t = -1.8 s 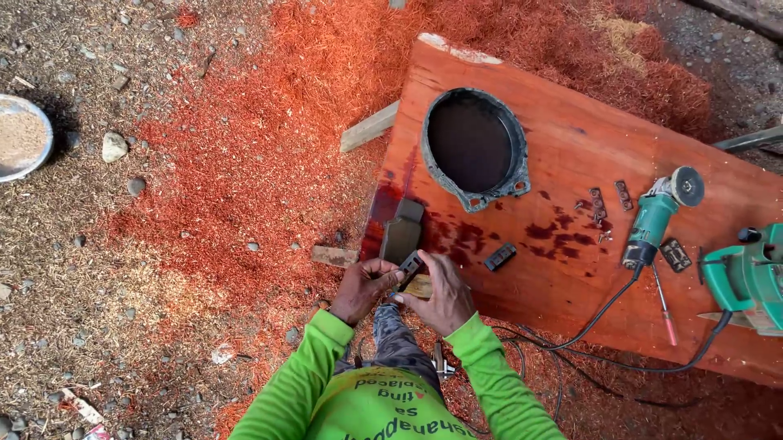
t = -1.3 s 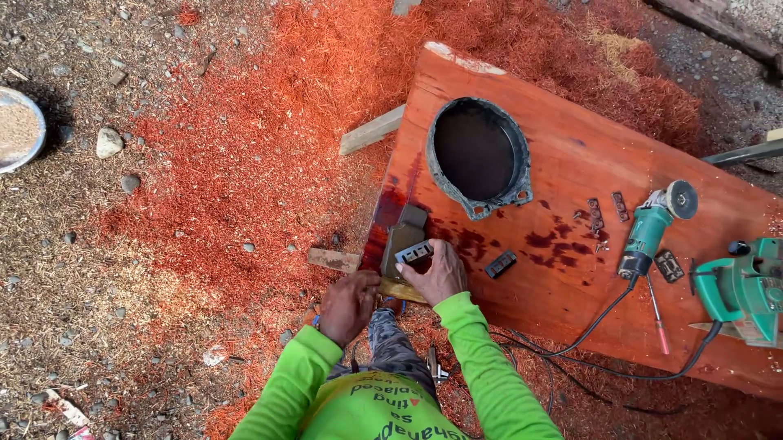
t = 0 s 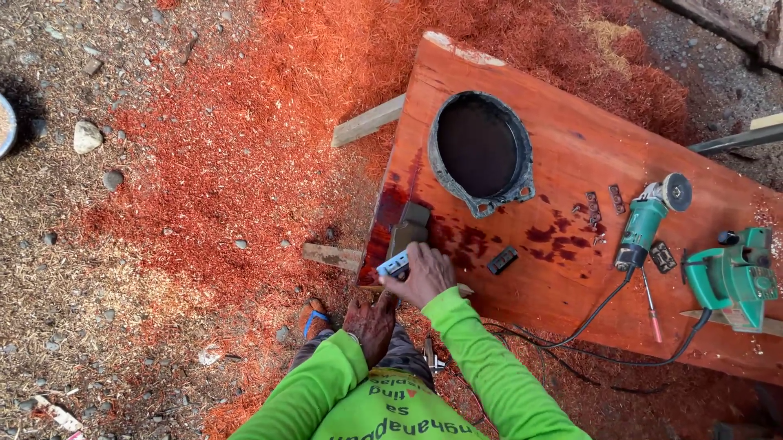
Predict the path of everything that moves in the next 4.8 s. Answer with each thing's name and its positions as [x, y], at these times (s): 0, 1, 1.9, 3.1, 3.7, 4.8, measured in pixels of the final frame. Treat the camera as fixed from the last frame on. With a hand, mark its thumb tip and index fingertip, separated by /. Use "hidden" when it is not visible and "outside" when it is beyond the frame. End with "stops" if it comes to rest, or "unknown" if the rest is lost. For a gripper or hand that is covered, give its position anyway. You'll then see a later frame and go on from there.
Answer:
metal planer blade: [394, 264] [424, 240] [392, 259] [443, 240] [472, 280] [514, 294]
left hand: [383, 322]/[394, 292] [387, 319]/[390, 297] [382, 325]/[391, 300] [382, 325]/[394, 303] [367, 210]/[341, 175] [429, 251]/[436, 241]
right hand: [381, 280]/[411, 260] [412, 249]/[446, 243] [380, 272]/[408, 256] [433, 247]/[461, 238] [466, 286]/[475, 281] [511, 298]/[522, 291]

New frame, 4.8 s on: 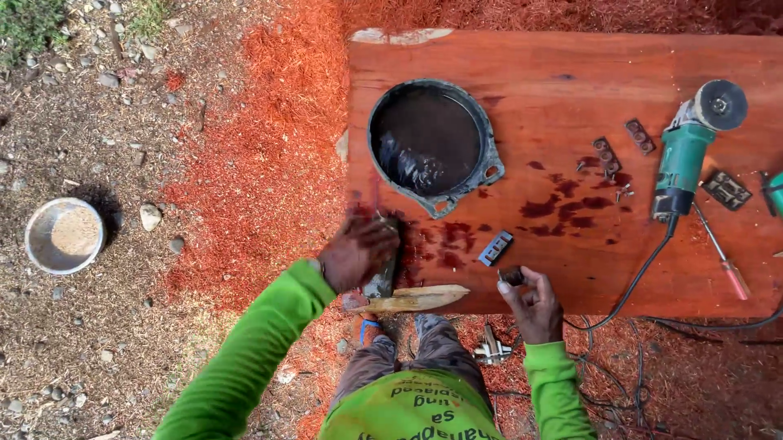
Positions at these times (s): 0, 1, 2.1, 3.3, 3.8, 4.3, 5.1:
metal planer blade: [510, 276] [359, 279] [387, 264] [400, 248] [404, 237] [366, 271] [388, 346]
left hand: [391, 255]/[399, 242] [368, 353]/[370, 329] [374, 342]/[374, 328] [371, 343]/[368, 341] [371, 343]/[368, 341] [371, 345]/[369, 343] [342, 340]/[360, 330]
right hand: [502, 285]/[523, 269] [350, 296]/[377, 269] [379, 275]/[405, 260] [389, 259]/[421, 245] [395, 247]/[427, 235] [357, 287]/[384, 266] [420, 325]/[370, 357]

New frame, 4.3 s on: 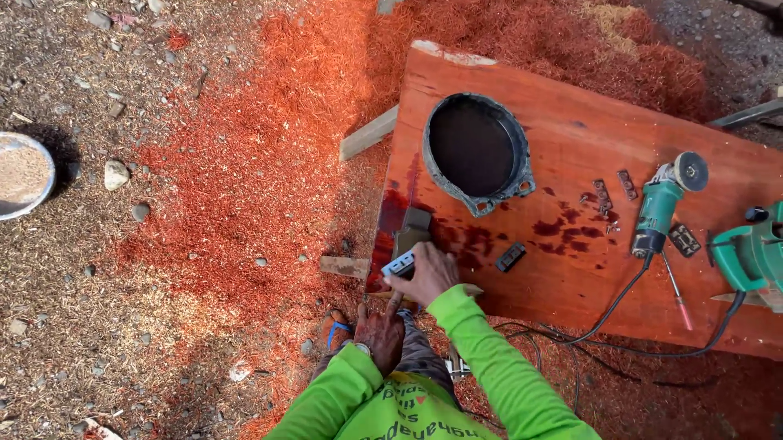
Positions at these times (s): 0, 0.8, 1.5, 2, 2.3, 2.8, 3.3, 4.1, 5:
metal planer blade: [399, 264] [443, 321] [433, 340] [428, 345] [427, 346] [427, 345] [423, 347] [435, 265] [426, 270]
left hand: [394, 334]/[391, 333] [407, 308]/[421, 303] [416, 343]/[430, 336] [414, 342]/[427, 338] [413, 341]/[425, 338] [427, 347]/[422, 345] [420, 345]/[419, 346] [412, 338]/[412, 323] [405, 340]/[412, 319]
right hand: [388, 278]/[416, 262] [473, 306]/[427, 328] [459, 321]/[409, 308] [453, 320]/[394, 318] [452, 324]/[396, 315] [452, 322]/[412, 349] [451, 322]/[414, 350] [420, 277]/[454, 254] [413, 282]/[444, 269]

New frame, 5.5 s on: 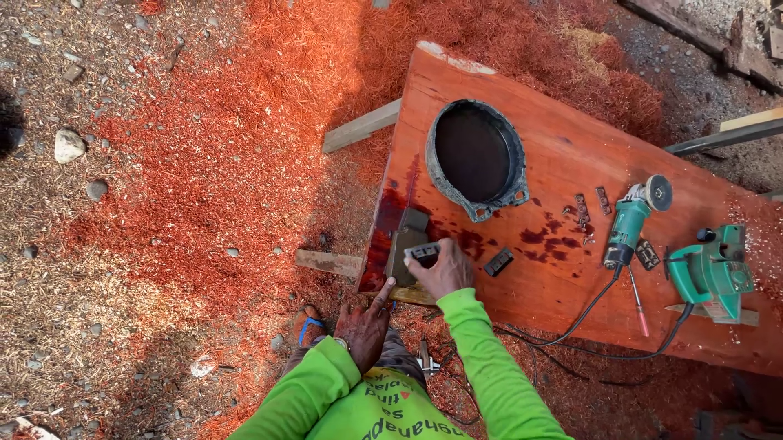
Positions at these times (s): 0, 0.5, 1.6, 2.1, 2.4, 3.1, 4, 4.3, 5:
metal planer blade: [422, 251] [415, 239] [387, 256] [418, 242] [407, 248] [415, 241] [391, 261] [382, 262] [393, 253]
left hand: [378, 326]/[382, 311] [378, 324]/[387, 303] [373, 329]/[377, 314] [369, 327]/[365, 325] [371, 327]/[366, 323] [373, 326]/[365, 326] [372, 331]/[367, 329] [369, 331]/[367, 322] [368, 330]/[363, 328]
right hand: [409, 259]/[442, 247] [404, 248]/[434, 240] [377, 266]/[406, 255] [406, 247]/[438, 244] [397, 255]/[429, 246] [402, 247]/[435, 244] [380, 271]/[411, 260] [370, 273]/[400, 260] [383, 265]/[411, 250]

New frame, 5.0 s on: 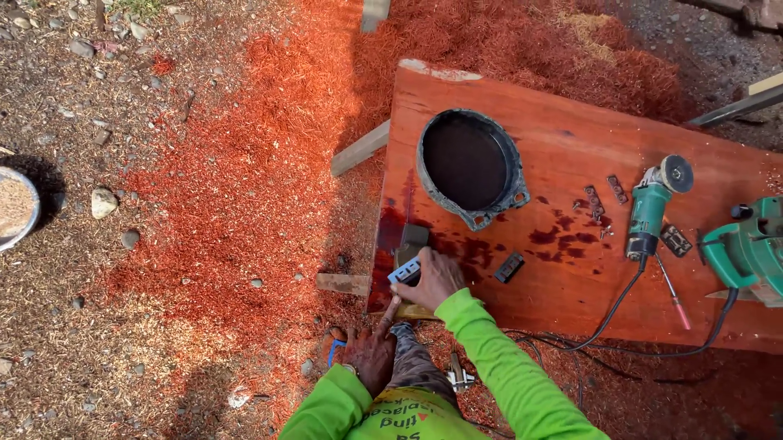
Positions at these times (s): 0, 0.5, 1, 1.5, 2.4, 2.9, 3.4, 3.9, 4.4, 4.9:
metal planer blade: [405, 271] [395, 280] [419, 256] [407, 269] [390, 283] [415, 249] [410, 269] [397, 267] [419, 253] [395, 277]
right hand: [397, 285]/[424, 267] [389, 296]/[412, 272] [412, 267]/[439, 251] [401, 282]/[425, 262] [385, 297]/[407, 274] [408, 260]/[436, 244] [403, 282]/[429, 263] [390, 281]/[414, 259] [411, 265]/[439, 250] [389, 290]/[412, 269]

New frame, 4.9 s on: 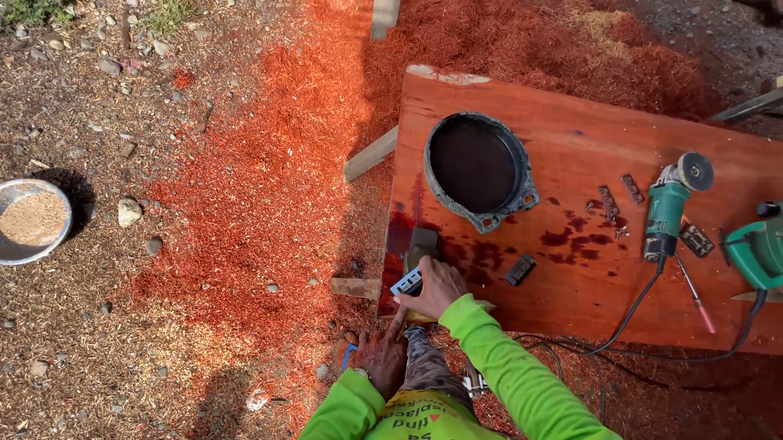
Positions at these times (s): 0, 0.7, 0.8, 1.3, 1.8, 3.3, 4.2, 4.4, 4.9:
metal planer blade: [407, 282] [426, 265] [426, 260] [458, 272] [440, 308] [428, 269] stops
left hand: [400, 354]/[396, 350] [402, 350]/[401, 345] [402, 354]/[396, 353] [411, 348]/[413, 322] [437, 315]/[432, 314] [398, 281]/[394, 266] stops
right hand: [401, 296]/[425, 275] [419, 277]/[447, 261] [419, 271]/[447, 255] [466, 277]/[458, 281] [454, 316]/[450, 290] [428, 293]/[433, 249] stops

